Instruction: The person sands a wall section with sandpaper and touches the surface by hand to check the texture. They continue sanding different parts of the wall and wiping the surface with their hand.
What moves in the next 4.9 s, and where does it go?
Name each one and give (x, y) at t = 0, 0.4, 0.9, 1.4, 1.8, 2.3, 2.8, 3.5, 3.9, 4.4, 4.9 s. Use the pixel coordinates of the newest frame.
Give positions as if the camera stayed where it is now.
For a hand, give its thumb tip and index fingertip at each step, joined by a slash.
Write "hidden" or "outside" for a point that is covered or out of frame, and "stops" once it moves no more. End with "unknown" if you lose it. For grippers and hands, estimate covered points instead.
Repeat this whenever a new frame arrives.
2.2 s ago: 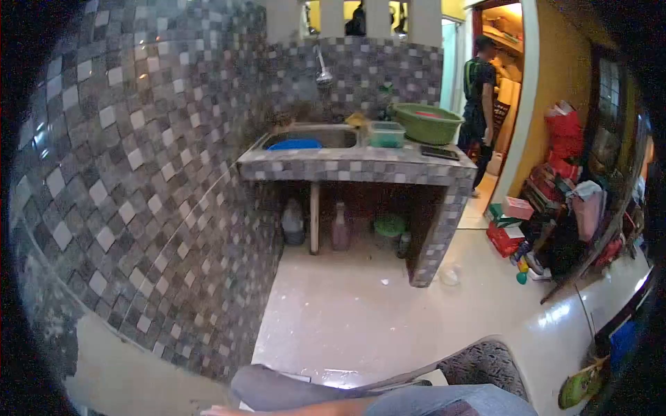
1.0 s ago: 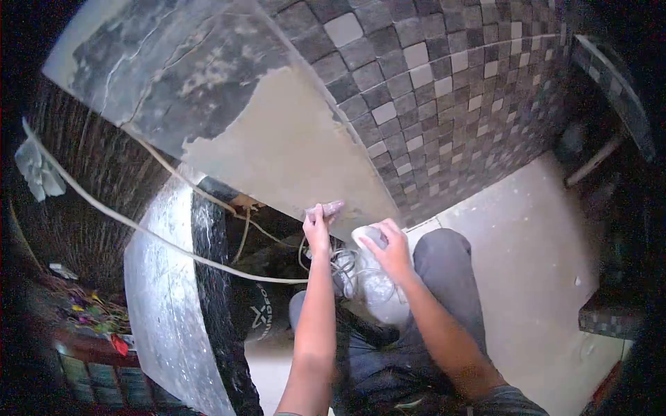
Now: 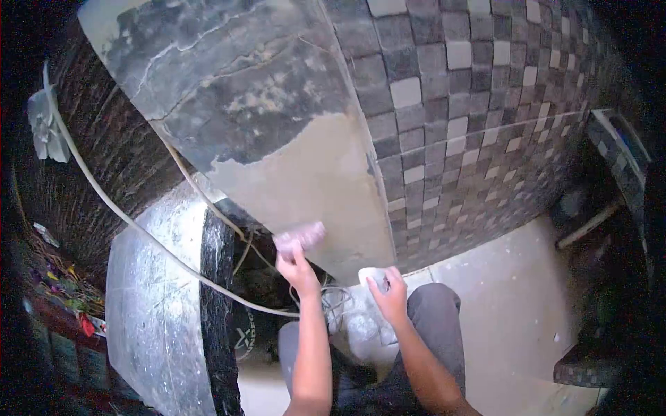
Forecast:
curled purple sandpaper: (300, 237) (336, 294) (336, 306) (353, 316) (349, 302) (355, 308) (371, 265) (360, 254) stops
folded white-backed sandpaper: (375, 278) (372, 284) (369, 285) (357, 297) (347, 308) stops
left hand: (296, 245)/(298, 243) (331, 296)/(333, 297) (333, 305)/(326, 301) (351, 312)/(350, 303) (336, 306)/(341, 302) (335, 309)/(339, 303) (335, 304)/(342, 301) (339, 307)/(344, 309) stops
right hand: (369, 280)/(378, 275) (373, 282)/(378, 274) (368, 287)/(372, 278) (363, 306)/(353, 292) (356, 296)/(346, 292) (354, 293)/(347, 297) (368, 256)/(368, 259) (359, 248)/(366, 256) stops

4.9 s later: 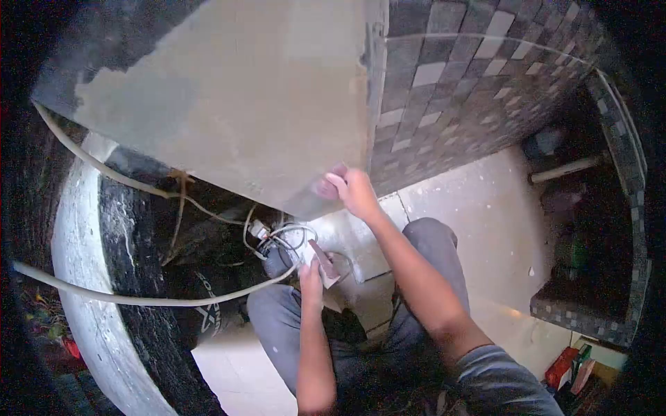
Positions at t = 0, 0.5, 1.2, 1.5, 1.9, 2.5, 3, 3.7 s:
curled purple sandpaper: (332, 184) (327, 185) (333, 187) (334, 189) (344, 189) (324, 232) (307, 248) (311, 243)
folded white-backed sandpaper: (322, 263) (319, 263) (319, 266) (322, 266) (324, 266) (322, 266) (309, 276) (313, 271)
left hand: (313, 259)/(321, 256) (310, 257)/(322, 256) (313, 259)/(319, 257) (314, 257)/(322, 257) (317, 259)/(324, 259) (314, 261)/(319, 253) (295, 261)/(301, 255) (297, 259)/(304, 250)
right hand: (329, 177)/(337, 184) (329, 174)/(337, 183) (332, 177)/(338, 180) (331, 175)/(334, 179) (338, 177)/(339, 182) (317, 237)/(320, 228) (317, 207)/(331, 170) (327, 220)/(319, 189)

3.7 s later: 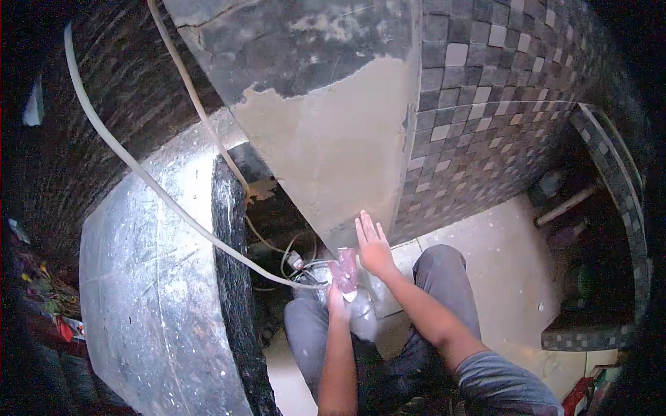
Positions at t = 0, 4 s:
left hand: (334, 277)/(340, 271) (371, 277)/(356, 262)
right hand: (364, 244)/(360, 218) (388, 280)/(385, 277)

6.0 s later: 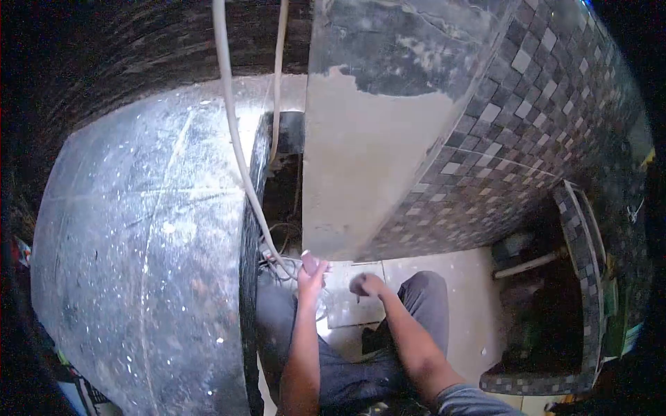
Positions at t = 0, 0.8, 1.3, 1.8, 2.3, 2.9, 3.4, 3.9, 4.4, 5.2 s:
curled purple sandpaper: (359, 285) (347, 248) (326, 223) (359, 219) (324, 270) (326, 278) (344, 257) hidden outside outside
folded white-backed sandpaper: (309, 263) (310, 263) (315, 264) (323, 270) (349, 268) (352, 276) (484, 99) (560, 4) outside hidden
left hand: (324, 261)/(321, 263) (325, 263)/(322, 265) (324, 263)/(322, 259) (332, 268)/(324, 260) (328, 264)/(331, 268) (338, 278)/(336, 274) (362, 252)/(360, 259) unknown
right hand: (358, 284)/(356, 285) (354, 244)/(348, 240) (335, 233)/(332, 236) (356, 220)/(352, 222) (348, 286)/(345, 263) (339, 295)/(337, 277) (477, 136)/(488, 93) (555, 35)/outside (480, 2)/outside unknown

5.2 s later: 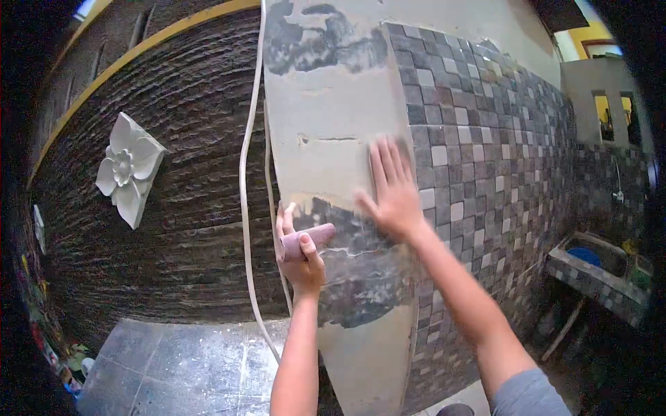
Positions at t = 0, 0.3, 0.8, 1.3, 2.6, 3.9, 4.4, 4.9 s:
curled purple sandpaper: (306, 240) (306, 240) (306, 242) (302, 246) hidden outside stops
folded white-backed sandpaper: (387, 160) (385, 104) (332, 83) (352, 182) (324, 142) (371, 201) (379, 119) (363, 112)
left hand: (306, 232)/(290, 207) (305, 233)/(293, 210) (305, 232)/(292, 211) (293, 242)/(294, 220) (340, 139)/(320, 107) (385, 205)/(368, 171) (393, 119)/(376, 91) (378, 115)/(359, 89)
right hand: (354, 192)/(378, 144) (345, 135)/(372, 92) (297, 120)/(315, 76) (326, 216)/(331, 174) outside outside outside outside

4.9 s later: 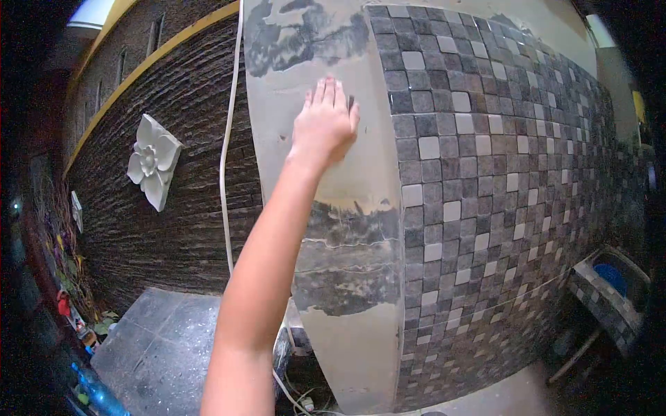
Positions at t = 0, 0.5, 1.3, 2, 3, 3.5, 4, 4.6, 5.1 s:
folded white-backed sandpaper: (338, 105) (321, 231) outside outside outside outside stops
left hand: (352, 107)/(334, 82) (333, 239)/(324, 206) outside outside outside outside stops
right hand: outside outside outside outside (347, 303)/(361, 271) (354, 343)/(366, 315) (363, 339)/(370, 312) (317, 270)/(334, 233) (307, 340)/(311, 311)

